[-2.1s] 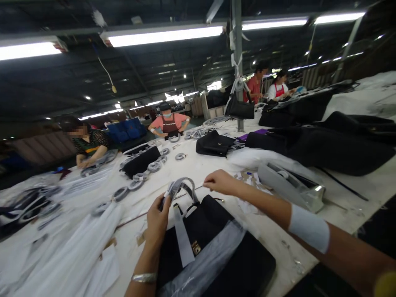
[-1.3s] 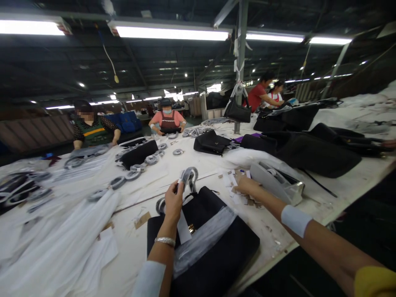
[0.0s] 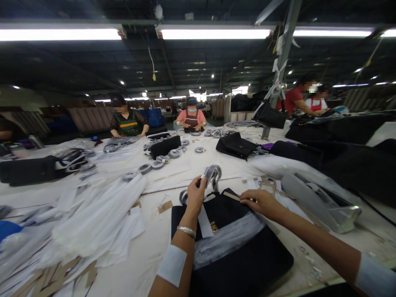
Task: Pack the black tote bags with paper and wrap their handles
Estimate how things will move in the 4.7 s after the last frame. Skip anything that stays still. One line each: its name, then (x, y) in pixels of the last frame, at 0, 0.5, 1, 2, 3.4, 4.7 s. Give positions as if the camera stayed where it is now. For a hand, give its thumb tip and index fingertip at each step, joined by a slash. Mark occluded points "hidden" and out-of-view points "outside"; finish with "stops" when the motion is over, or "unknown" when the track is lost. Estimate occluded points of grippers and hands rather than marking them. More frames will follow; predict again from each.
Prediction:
black tote bag with wrapped handles: (230, 243) (230, 241) (226, 240) (221, 236) (220, 235) (228, 240)
brown and white cardboard strip: (233, 196) (230, 186) (203, 176) (204, 176) (206, 179) (207, 180)
right hand: (242, 200)/(240, 202) (236, 193)/(235, 196) (207, 180)/(205, 184) (210, 181)/(207, 181) (210, 180)/(208, 183) (214, 182)/(211, 183)

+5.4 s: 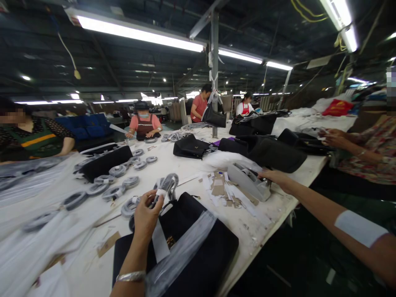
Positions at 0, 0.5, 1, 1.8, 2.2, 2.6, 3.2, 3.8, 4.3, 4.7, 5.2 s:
black tote bag with wrapped handles: (181, 249) (179, 247) (182, 254) (184, 253) (182, 252) (179, 255) (174, 256) (174, 260) (179, 253) (181, 250) (177, 253)
brown and white cardboard strip: (161, 193) (161, 193) (162, 192) (162, 194) (164, 192) (163, 193) (154, 179) hidden hidden hidden hidden
piece of clear tape: (259, 176) (273, 189) (227, 189) (163, 194) hidden hidden hidden hidden hidden hidden hidden
long white paper strip: (159, 242) (159, 242) (159, 242) (159, 242) (159, 242) (159, 242) (159, 242) (159, 242) (162, 223) (127, 174) (131, 176)
left hand: (163, 195)/(157, 192) (164, 195)/(157, 192) (162, 194)/(159, 191) (163, 196)/(159, 191) (163, 195)/(161, 191) (163, 196)/(161, 192) (149, 178)/(150, 175) (152, 217)/(156, 206) (153, 208)/(158, 203) (146, 188)/(147, 190) (146, 187)/(149, 190)
right hand: (257, 172)/(258, 178) (274, 185)/(274, 186) (231, 191)/(229, 191) (164, 194)/(167, 199) (166, 194)/(164, 195) (165, 196)/(162, 195) (175, 181)/(173, 180) (172, 191)/(167, 190) (170, 189)/(165, 189) (171, 196)/(166, 196) (149, 199)/(148, 206)

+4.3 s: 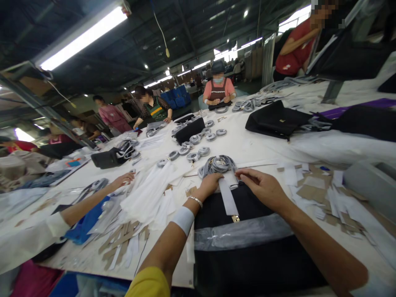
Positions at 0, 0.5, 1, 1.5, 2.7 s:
long white paper strip: (228, 196) (202, 148) (205, 151) (216, 158) (216, 156)
left hand: (221, 181)/(225, 178) (217, 163)/(217, 165) (217, 164)/(219, 166) (225, 172)/(226, 177) (225, 173)/(224, 171)
right hand: (241, 176)/(235, 173) (241, 181)/(235, 178) (219, 176)/(218, 180) (223, 173)/(220, 176) (224, 175)/(223, 173)

